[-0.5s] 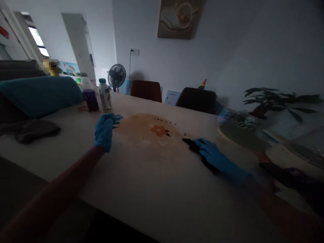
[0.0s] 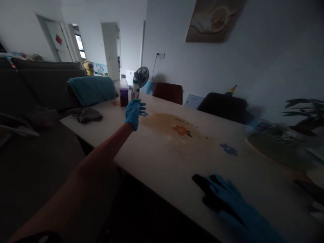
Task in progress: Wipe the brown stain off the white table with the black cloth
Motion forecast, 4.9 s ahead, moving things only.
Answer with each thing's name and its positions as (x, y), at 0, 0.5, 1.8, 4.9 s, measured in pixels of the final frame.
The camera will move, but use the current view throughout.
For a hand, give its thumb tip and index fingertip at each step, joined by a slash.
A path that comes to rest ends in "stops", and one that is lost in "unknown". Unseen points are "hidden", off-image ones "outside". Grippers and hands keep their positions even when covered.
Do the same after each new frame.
black cloth: (180, 152) (129, 146) (124, 112) (191, 198)

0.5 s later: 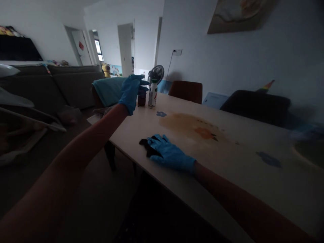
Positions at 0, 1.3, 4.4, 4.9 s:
black cloth: (150, 148) (141, 112) (223, 213) (146, 152)
right hand: (147, 158)/(145, 141) (140, 118)/(141, 112) (229, 240)/(217, 199) (148, 161)/(146, 151)

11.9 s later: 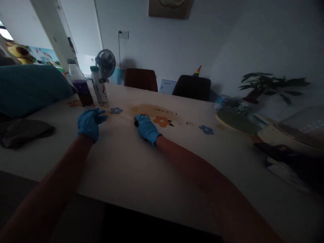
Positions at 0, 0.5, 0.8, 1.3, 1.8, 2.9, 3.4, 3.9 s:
black cloth: (138, 124) (121, 118) (104, 121) (103, 115) (143, 117) (173, 126) (140, 125) (122, 126)
right hand: (132, 128)/(133, 120) (112, 108)/(114, 102) (89, 111)/(91, 103) (99, 118)/(102, 112) (138, 118)/(141, 113) (171, 123)/(172, 114) (132, 123)/(133, 116) (91, 131)/(93, 126)

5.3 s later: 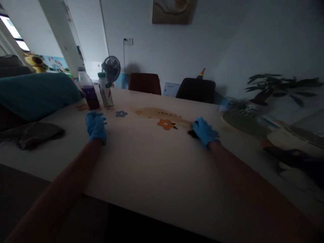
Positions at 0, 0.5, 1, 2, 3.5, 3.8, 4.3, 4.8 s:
black cloth: (193, 133) (174, 130) (143, 129) (142, 120) (178, 120) (192, 122) (191, 122) (190, 119)
left hand: (103, 119)/(98, 113) (104, 120)/(99, 113) (105, 119)/(101, 113) (106, 120)/(103, 113) (108, 121)/(105, 114) stops
right hand: (192, 122)/(192, 121) (166, 122)/(168, 116) (132, 122)/(132, 116) (135, 114)/(137, 109) (181, 114)/(184, 110) (194, 118)/(197, 115) (191, 122)/(192, 119) (184, 117)/(188, 115)

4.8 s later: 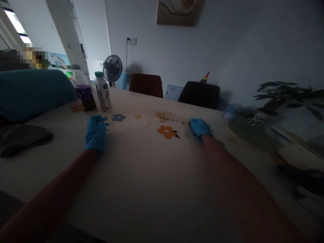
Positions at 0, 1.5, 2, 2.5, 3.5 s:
black cloth: (192, 126) (159, 128) (178, 128) (193, 127) (142, 129)
right hand: (186, 123)/(190, 121) (159, 130)/(152, 125) unknown

